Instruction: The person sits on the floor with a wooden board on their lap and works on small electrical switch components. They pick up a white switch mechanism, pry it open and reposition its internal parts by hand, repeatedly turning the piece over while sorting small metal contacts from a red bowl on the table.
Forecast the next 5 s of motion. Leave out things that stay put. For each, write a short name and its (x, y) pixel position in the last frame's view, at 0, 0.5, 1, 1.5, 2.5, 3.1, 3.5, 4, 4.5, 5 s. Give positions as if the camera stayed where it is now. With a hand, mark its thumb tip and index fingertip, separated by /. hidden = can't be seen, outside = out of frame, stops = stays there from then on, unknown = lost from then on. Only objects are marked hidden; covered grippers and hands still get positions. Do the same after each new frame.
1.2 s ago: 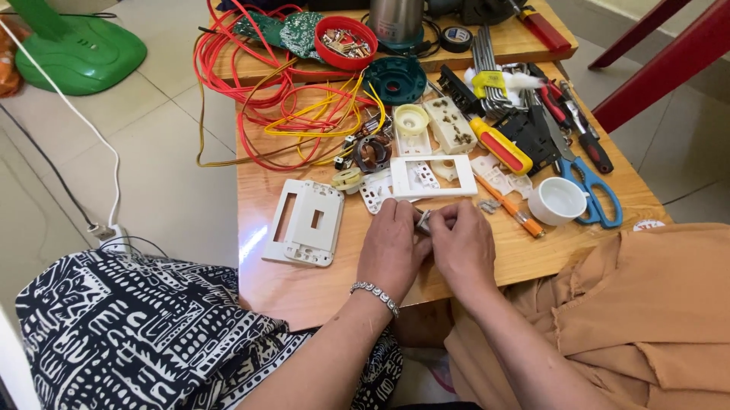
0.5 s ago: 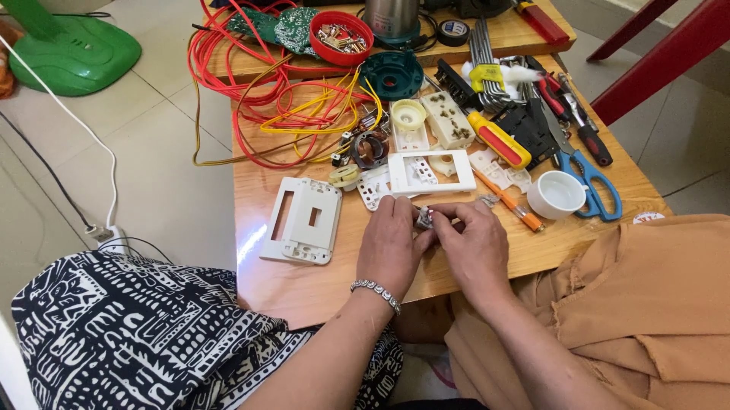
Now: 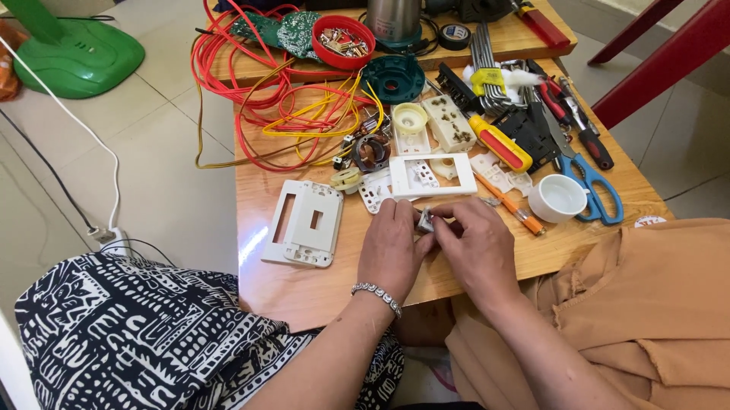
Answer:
left hand: (434, 240)/(414, 223) (447, 240)/(415, 224) (443, 238)/(414, 223) (446, 240)/(415, 223) (438, 239)/(415, 226) (433, 238)/(415, 226) (431, 231)/(412, 205) (428, 229)/(418, 204) stops
right hand: (437, 221)/(433, 213) (447, 219)/(446, 216) (445, 215)/(438, 210) (435, 219)/(438, 215) (436, 215)/(437, 213) (435, 223)/(436, 223) (436, 218)/(439, 218) (435, 224)/(439, 224) (433, 214)/(438, 214) (446, 220)/(449, 220)

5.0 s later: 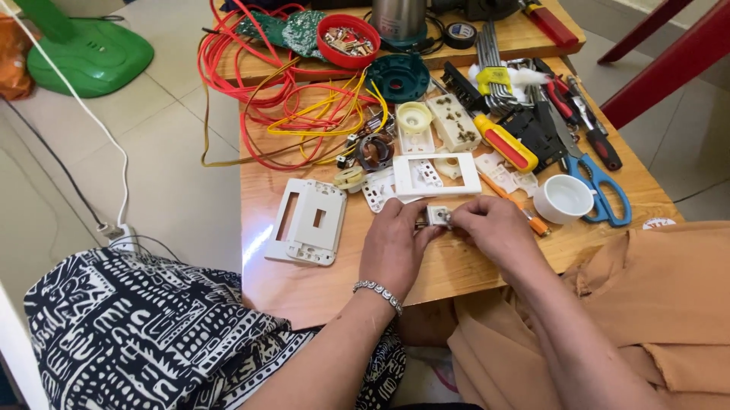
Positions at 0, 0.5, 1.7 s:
right hand: (450, 222)/(453, 222) (448, 219)/(452, 220) (436, 216)/(441, 216)

